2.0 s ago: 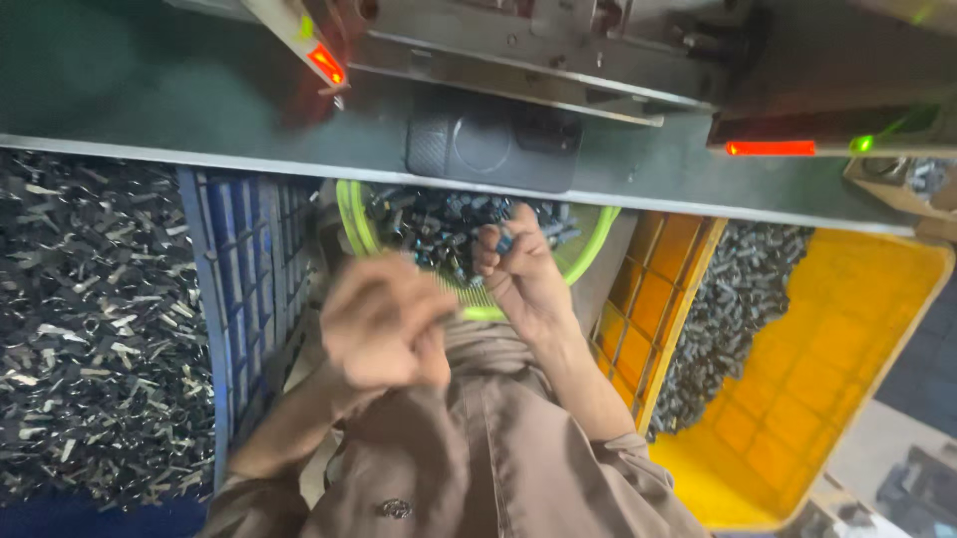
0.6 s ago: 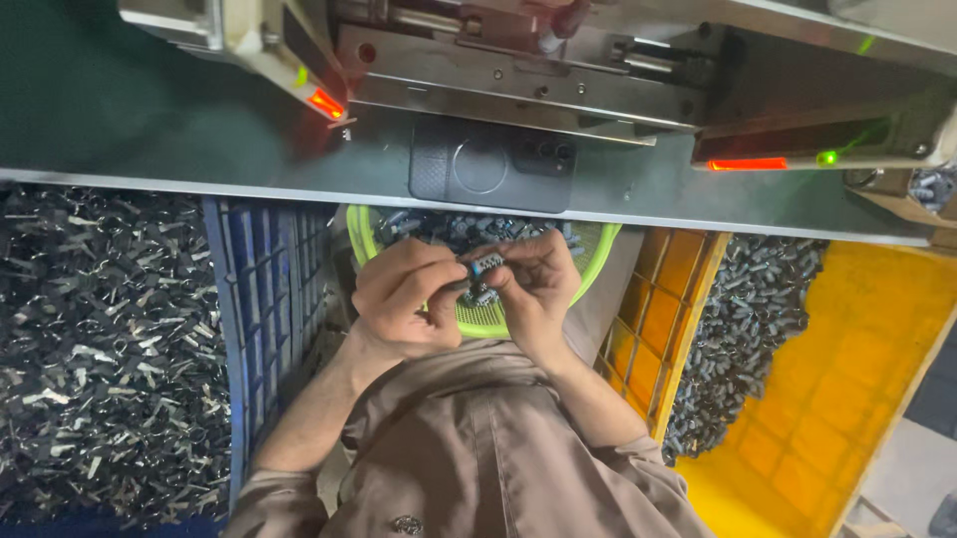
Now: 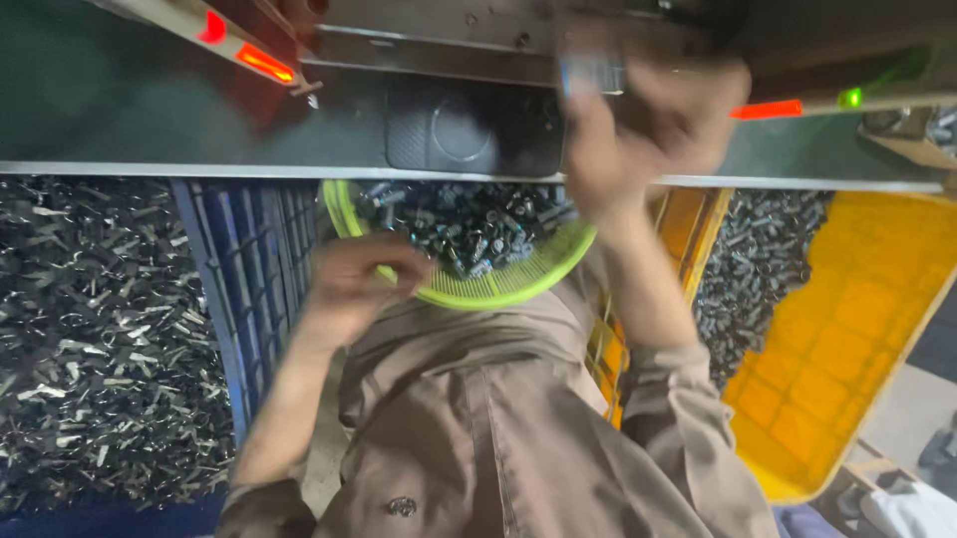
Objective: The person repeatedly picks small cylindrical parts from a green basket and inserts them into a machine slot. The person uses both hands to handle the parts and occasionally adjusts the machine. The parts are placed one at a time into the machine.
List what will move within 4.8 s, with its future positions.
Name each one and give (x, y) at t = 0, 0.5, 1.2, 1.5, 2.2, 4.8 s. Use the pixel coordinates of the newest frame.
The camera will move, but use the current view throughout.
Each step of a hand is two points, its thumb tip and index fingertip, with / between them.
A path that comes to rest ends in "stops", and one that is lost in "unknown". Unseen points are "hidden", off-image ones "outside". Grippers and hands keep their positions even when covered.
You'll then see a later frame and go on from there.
small cylindrical metal part: hidden hidden (498, 262) (489, 287) (476, 293) hidden
left hand: (414, 296)/(414, 269) (443, 248)/(446, 240) (475, 266)/(471, 238) (491, 294)/(499, 270) (478, 281)/(488, 284) (389, 264)/(422, 274)
right hand: (575, 87)/(610, 85) (568, 69)/(554, 50) (502, 269)/(505, 248) (497, 283)/(515, 269) (469, 290)/(469, 275) unknown

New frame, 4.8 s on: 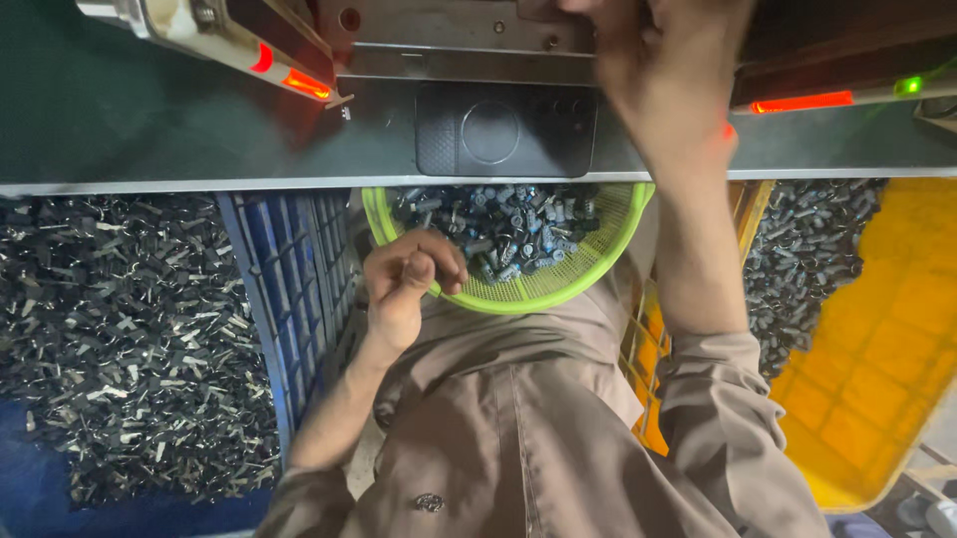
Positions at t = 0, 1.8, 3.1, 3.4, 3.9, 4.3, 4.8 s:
small cylindrical metal part: hidden hidden (518, 269) (541, 270) (580, 246) (572, 222) outside
left hand: (417, 265)/(449, 273) (524, 240)/(503, 232) (515, 278)/(511, 250) (523, 282)/(514, 258) (484, 277)/(480, 255) (497, 280)/(463, 267) (481, 268)/(476, 251)

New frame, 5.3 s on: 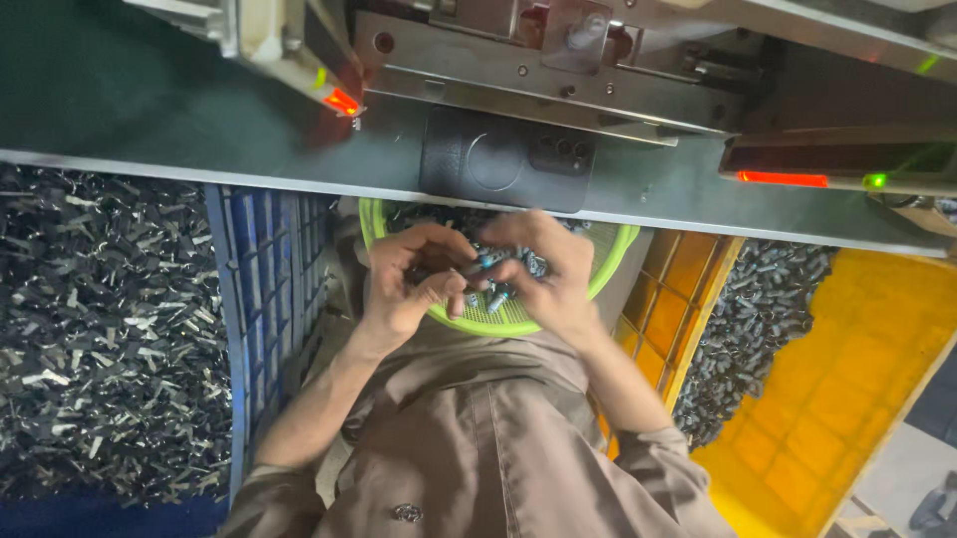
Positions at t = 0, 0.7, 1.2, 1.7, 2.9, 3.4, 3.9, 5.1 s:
small cylindrical metal part: (490, 260) (525, 257) (581, 32) hidden hidden hidden hidden hidden
small cylindrical metal part: hidden hidden hidden (482, 271) (582, 34) hidden hidden hidden
small cylindrical metal part: hidden hidden hidden hidden hidden (457, 284) (521, 288) (573, 39)
left hand: (466, 287)/(464, 255) (424, 313)/(443, 294) (420, 316)/(402, 299) (457, 303)/(429, 272) (381, 288)/(388, 270) (430, 279)/(435, 265) (497, 299)/(496, 285) (415, 303)/(439, 305)
right hand: (498, 273)/(501, 235) (534, 254)/(542, 238) (602, 29)/(601, 24) (481, 273)/(480, 252) (601, 32)/(600, 28) (481, 304)/(484, 274) (518, 280)/(550, 278) (612, 99)/(592, 97)

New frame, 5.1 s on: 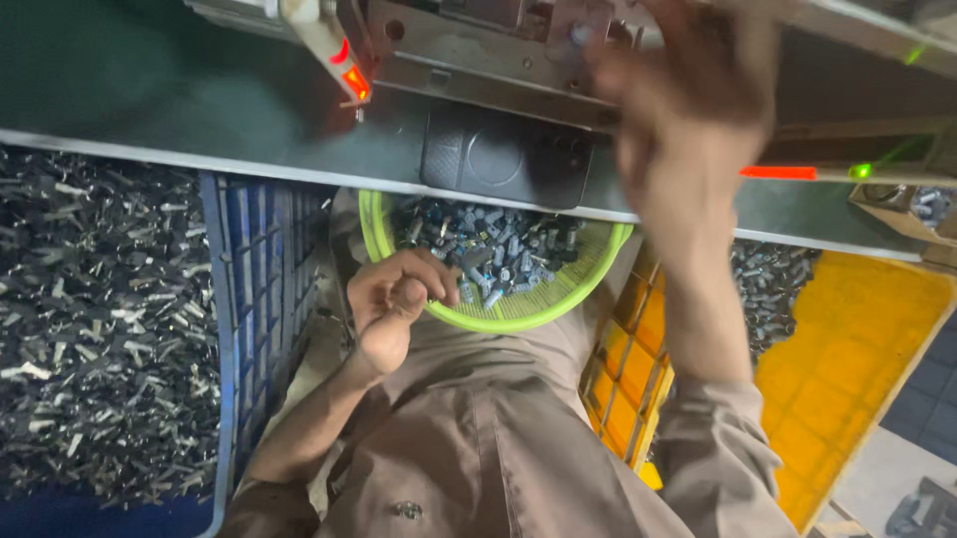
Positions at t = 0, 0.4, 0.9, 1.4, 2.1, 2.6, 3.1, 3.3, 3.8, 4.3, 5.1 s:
small cylindrical metal part: hidden (476, 273) (457, 293) (629, 158) (585, 29) hidden hidden hidden hidden hidden hidden
small cylindrical metal part: hidden hidden hidden hidden hidden (509, 284) (522, 281) (526, 265) (597, 40) (582, 37) hidden
left hand: (417, 291)/(439, 295) (458, 282)/(449, 265) (420, 338)/(427, 317) (211, 273)/(195, 258) (427, 232)/(426, 218) (484, 291)/(490, 269) (503, 286)/(496, 265) (497, 290)/(488, 283) (434, 260)/(442, 263) (420, 275)/(434, 284) (429, 348)/(425, 323)
right hand: (616, 92)/(597, 89) (493, 268)/(500, 257) (459, 286)/(486, 269) (619, 146)/(654, 140) (585, 178)/(583, 166) (516, 286)/(515, 272) (520, 277)/(557, 281) (516, 261)/(548, 258) (604, 90)/(624, 64) (556, 202)/(546, 162) (526, 241)/(538, 238)

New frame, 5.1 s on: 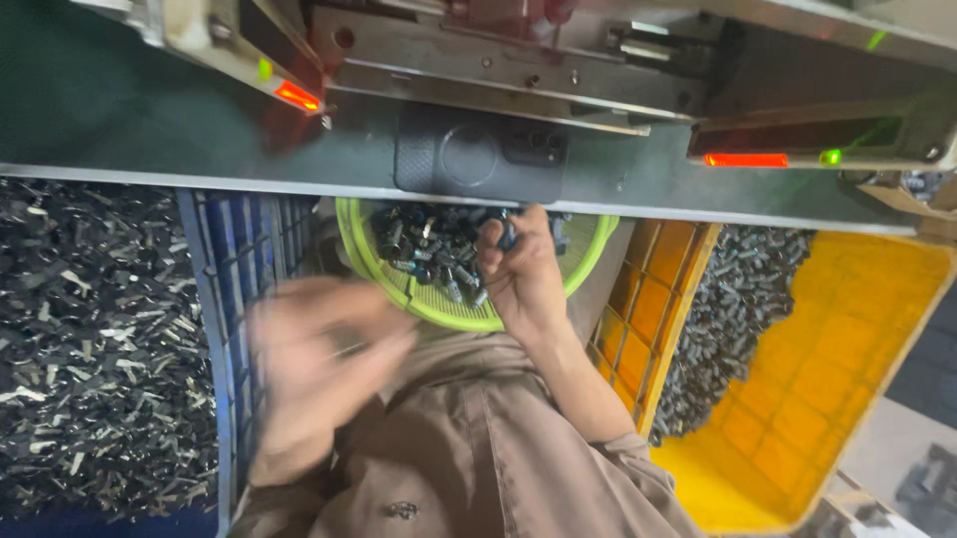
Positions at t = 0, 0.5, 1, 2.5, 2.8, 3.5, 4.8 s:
small cylindrical metal part: (507, 233) (592, 146) hidden hidden hidden hidden hidden
left hand: (406, 353)/(400, 328) (438, 288)/(433, 272) (441, 266)/(442, 258) (448, 286)/(454, 268) (494, 293)/(473, 274) (475, 284)/(472, 274) (370, 350)/(358, 323)
right hand: (511, 234)/(524, 230) (579, 146)/(612, 149) (586, 111)/(574, 116) unknown

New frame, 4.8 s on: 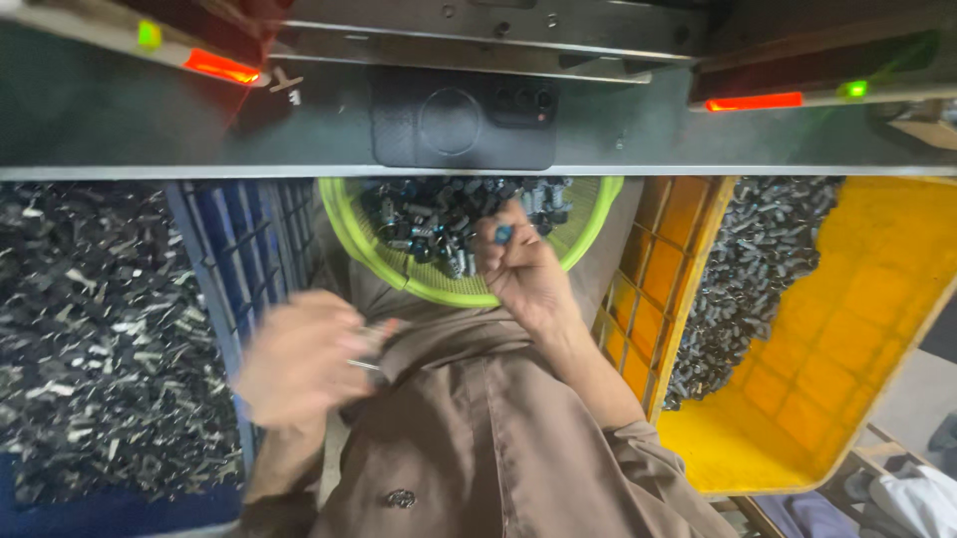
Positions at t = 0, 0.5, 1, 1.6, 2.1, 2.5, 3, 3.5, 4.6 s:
small cylindrical metal part: hidden hidden hidden (516, 251) (541, 233) (579, 61) hidden hidden hidden
left hand: (365, 333)/(350, 307) (437, 275)/(437, 268) (507, 231)/(487, 221) (511, 247)/(514, 234) (497, 293)/(491, 279) (441, 262)/(445, 259) (401, 275)/(406, 268) (445, 254)/(437, 235) (485, 248)/(486, 243)

